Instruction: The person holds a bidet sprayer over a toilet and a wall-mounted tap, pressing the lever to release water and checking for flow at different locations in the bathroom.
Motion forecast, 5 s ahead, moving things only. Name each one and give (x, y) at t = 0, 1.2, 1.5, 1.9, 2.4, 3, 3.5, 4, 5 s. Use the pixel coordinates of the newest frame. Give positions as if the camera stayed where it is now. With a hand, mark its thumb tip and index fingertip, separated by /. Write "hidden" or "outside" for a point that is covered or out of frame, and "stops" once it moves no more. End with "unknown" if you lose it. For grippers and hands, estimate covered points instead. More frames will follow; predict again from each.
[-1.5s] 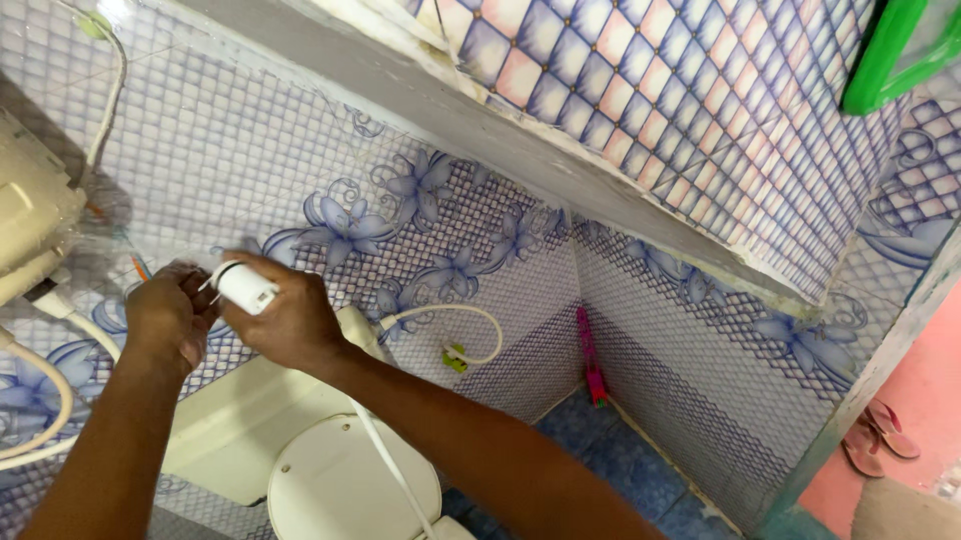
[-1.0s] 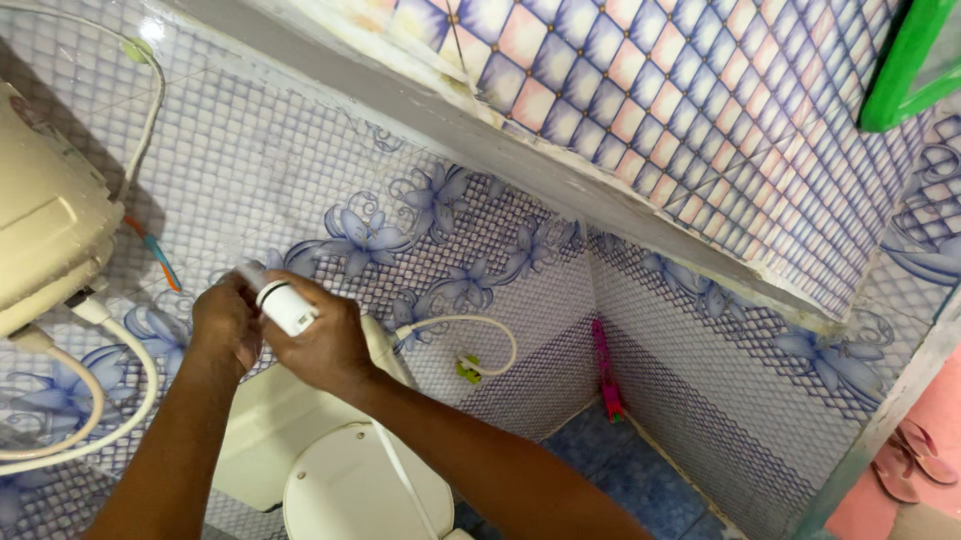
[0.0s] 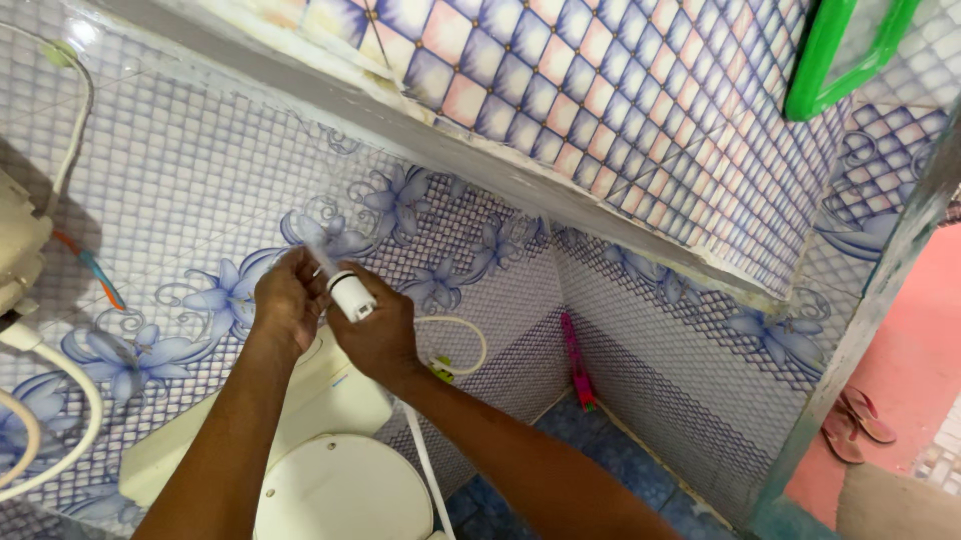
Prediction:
white handheld bidet sprayer with hose: (353, 297) (397, 302) (431, 302) (415, 322) (432, 322) (459, 309) (458, 312) (475, 309) (491, 325)
left hand: (298, 244)/(318, 247) (352, 256)/(367, 258) (358, 269)/(376, 266) (385, 283)/(402, 281) (407, 279)/(427, 276) (418, 289)/(442, 289) (411, 273)/(428, 267) (417, 262)/(432, 254) (431, 272)/(434, 255)
right hand: (338, 294)/(350, 261) (382, 305)/(396, 263) (401, 309)/(414, 273) (397, 324)/(410, 285) (411, 318)/(430, 280) (428, 316)/(446, 280) (433, 318)/(450, 282) (450, 313)/(468, 278) (474, 327)/(489, 292)

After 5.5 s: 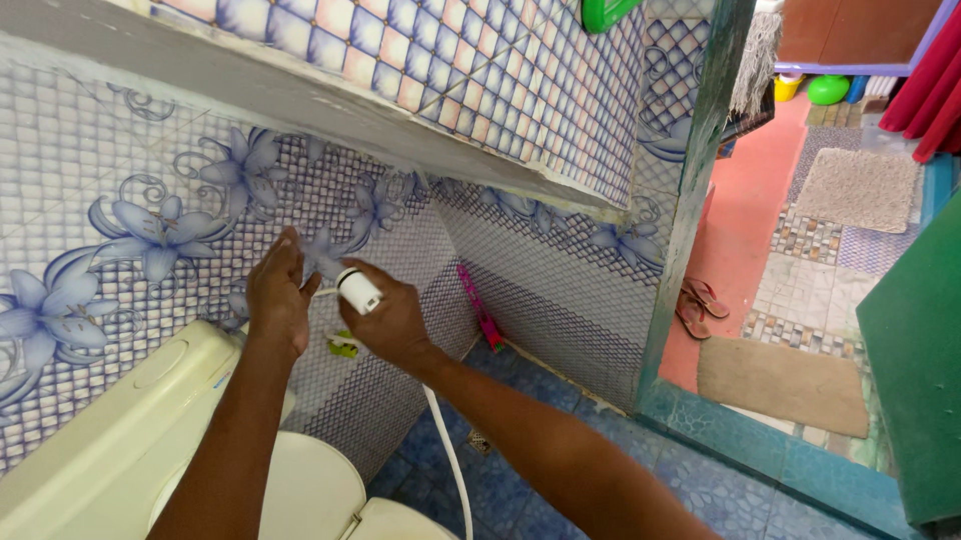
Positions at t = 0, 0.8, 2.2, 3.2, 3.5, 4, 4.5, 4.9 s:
white handheld bidet sprayer with hose: (360, 293) (343, 324) (406, 294) (473, 278) (463, 305) (494, 294) (479, 340) (484, 327)
left hand: (287, 245)/(291, 232) (290, 269)/(302, 257) (358, 238)/(366, 237) (376, 250)/(373, 243) (390, 254)/(389, 248) (388, 246)/(393, 241) (406, 248)/(409, 241) (410, 248)/(411, 240)
right hand: (345, 293)/(350, 256) (324, 330)/(338, 284) (390, 296)/(392, 262) (453, 285)/(458, 257) (449, 306)/(451, 274) (476, 300)/(483, 272) (469, 339)/(469, 305) (473, 329)/(479, 299)

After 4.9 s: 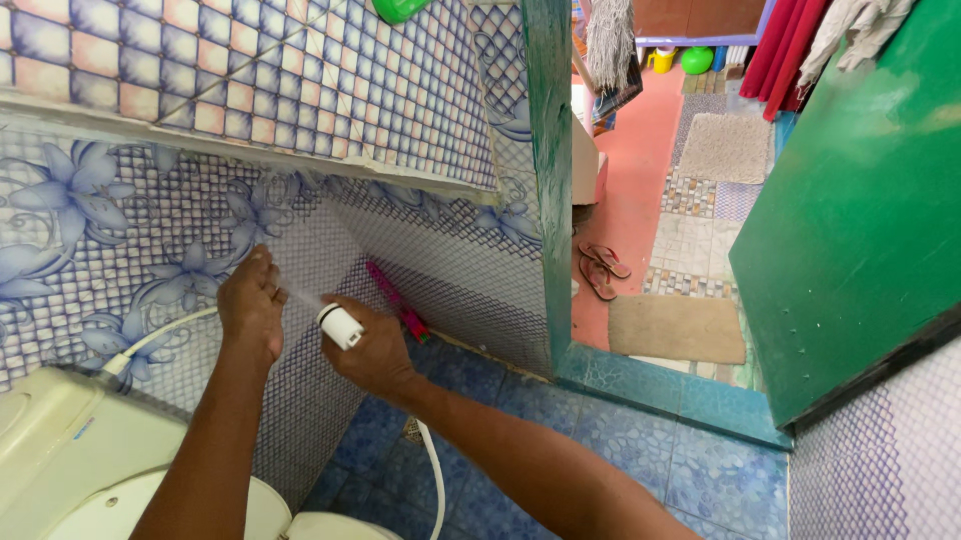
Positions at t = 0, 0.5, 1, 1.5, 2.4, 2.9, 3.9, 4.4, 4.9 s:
white handheld bidet sprayer with hose: (341, 327) (361, 308) (321, 353) (309, 345) (288, 373) (320, 368) (294, 427) (332, 390) (392, 347)
left hand: (258, 256)/(265, 247) (262, 264)/(263, 257) (253, 265)/(258, 255) (223, 283)/(232, 277) (196, 306)/(196, 287) (221, 299)/(222, 283) (194, 344)/(206, 326) (227, 332)/(234, 322) (269, 318)/(278, 307)
right hand: (329, 330)/(332, 299) (344, 312)/(352, 283) (306, 367)/(307, 324) (285, 355)/(288, 320) (270, 385)/(272, 343) (304, 373)/(306, 338) (277, 438)/(275, 398) (307, 394)/(310, 359) (370, 358)/(370, 324)

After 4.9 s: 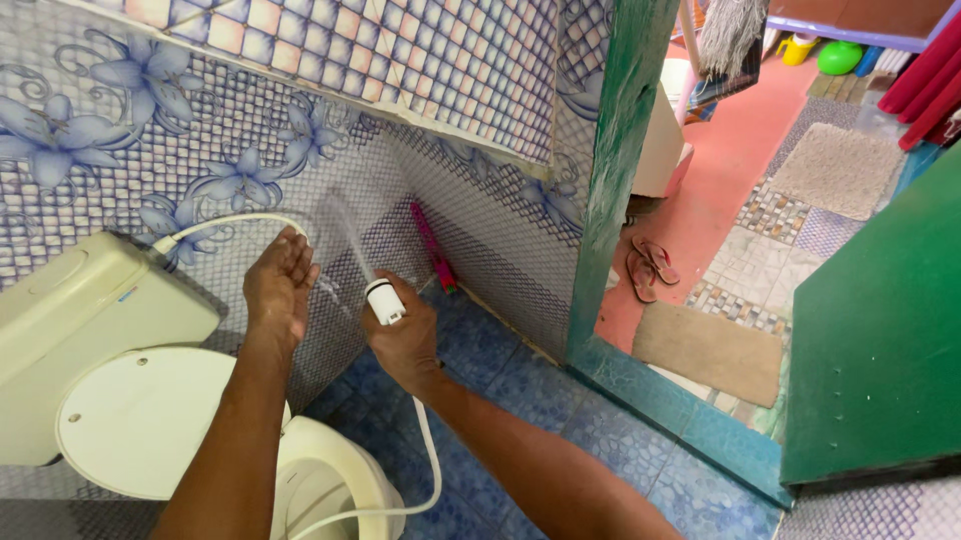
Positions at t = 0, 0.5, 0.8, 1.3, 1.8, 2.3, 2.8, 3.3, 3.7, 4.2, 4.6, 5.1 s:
white handheld bidet sprayer with hose: (384, 303) (356, 298) (383, 264) (415, 260) (423, 263) (352, 289) (346, 293) (376, 250) (334, 296) (352, 275) (328, 301) (356, 311)
left hand: (280, 243)/(293, 233) (295, 228)/(309, 220) (323, 212)/(339, 201) (375, 174)/(380, 161) (367, 186)/(372, 174) (330, 214)/(338, 218) (321, 227)/(341, 228) (258, 232)/(265, 217) (248, 228)/(254, 215) (263, 223)/(272, 211) (264, 217)/(275, 206) (286, 216)/(294, 203)
right hand: (361, 308)/(369, 275) (342, 297)/(344, 263) (366, 264)/(376, 231) (397, 263)/(411, 227) (402, 267)/(413, 233) (330, 299)/(346, 236) (325, 297)/(345, 240) (355, 248)/(367, 219) (315, 304)/(315, 266) (331, 281)/(335, 243) (309, 303)/(312, 263) (345, 316)/(341, 277)

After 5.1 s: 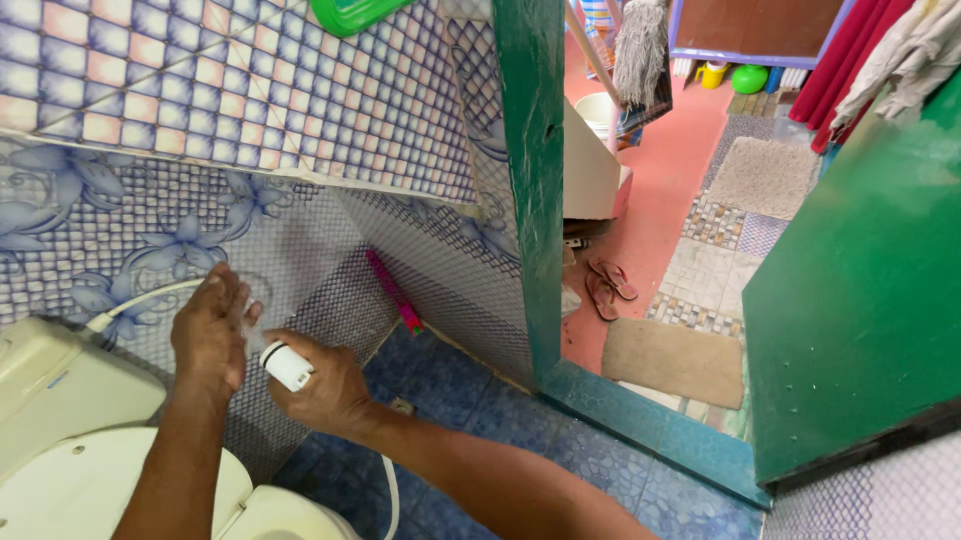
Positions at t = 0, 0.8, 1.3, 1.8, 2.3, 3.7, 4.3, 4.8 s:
white handheld bidet sprayer with hose: (287, 368) (296, 344) (228, 364) (162, 390) (163, 400) (186, 406) (257, 346) (284, 333)
left hand: (214, 282)/(226, 267) (263, 271)/(280, 258) (195, 276)/(218, 258) (57, 362)/(91, 344) (71, 373)/(100, 355) (117, 357)/(141, 341) (181, 322)/(198, 305) (227, 280)/(246, 269)
right hand: (276, 375)/(270, 336) (276, 350)/(284, 309) (197, 379)/(202, 326) (132, 403)/(134, 358) (138, 413)/(134, 372) (168, 422)/(151, 383) (235, 353)/(238, 316) (265, 340)/(272, 307)

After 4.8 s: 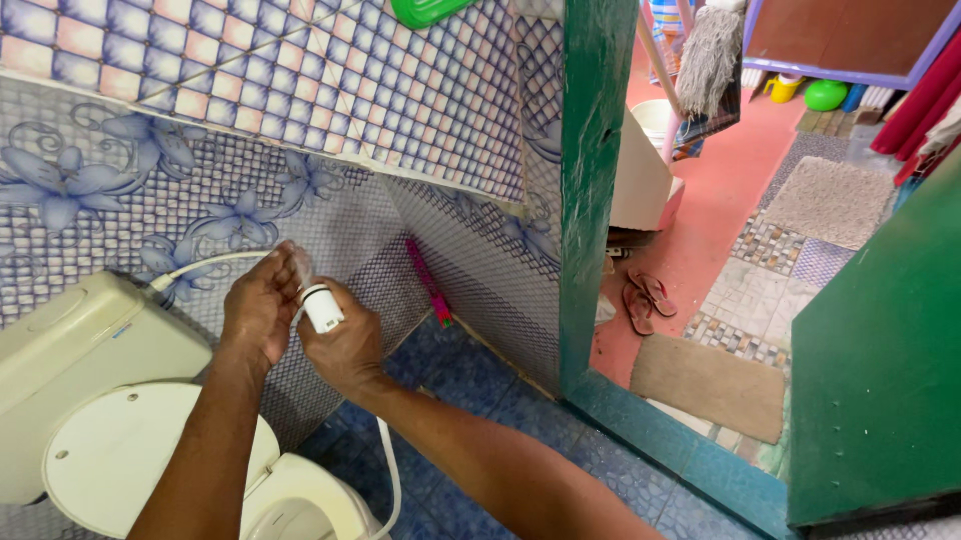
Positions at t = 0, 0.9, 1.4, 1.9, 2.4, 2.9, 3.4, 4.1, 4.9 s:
white handheld bidet sprayer with hose: (321, 309) (338, 289) (338, 301) (329, 296) (343, 297) (370, 294) (306, 314) (74, 518) outside
left hand: (274, 253)/(292, 245) (284, 254)/(301, 245) (297, 248)/(314, 240) (282, 250)/(304, 244) (329, 243)/(350, 245) (344, 239)/(369, 236) (279, 281)/(307, 276) outside/(47, 430) outside
right hand: (304, 313)/(313, 282) (312, 288)/(329, 260) (318, 304)/(327, 268) (305, 301)/(319, 270) (321, 295)/(352, 259) (350, 296)/(355, 266) (285, 327)/(283, 287) outside/(13, 520) outside

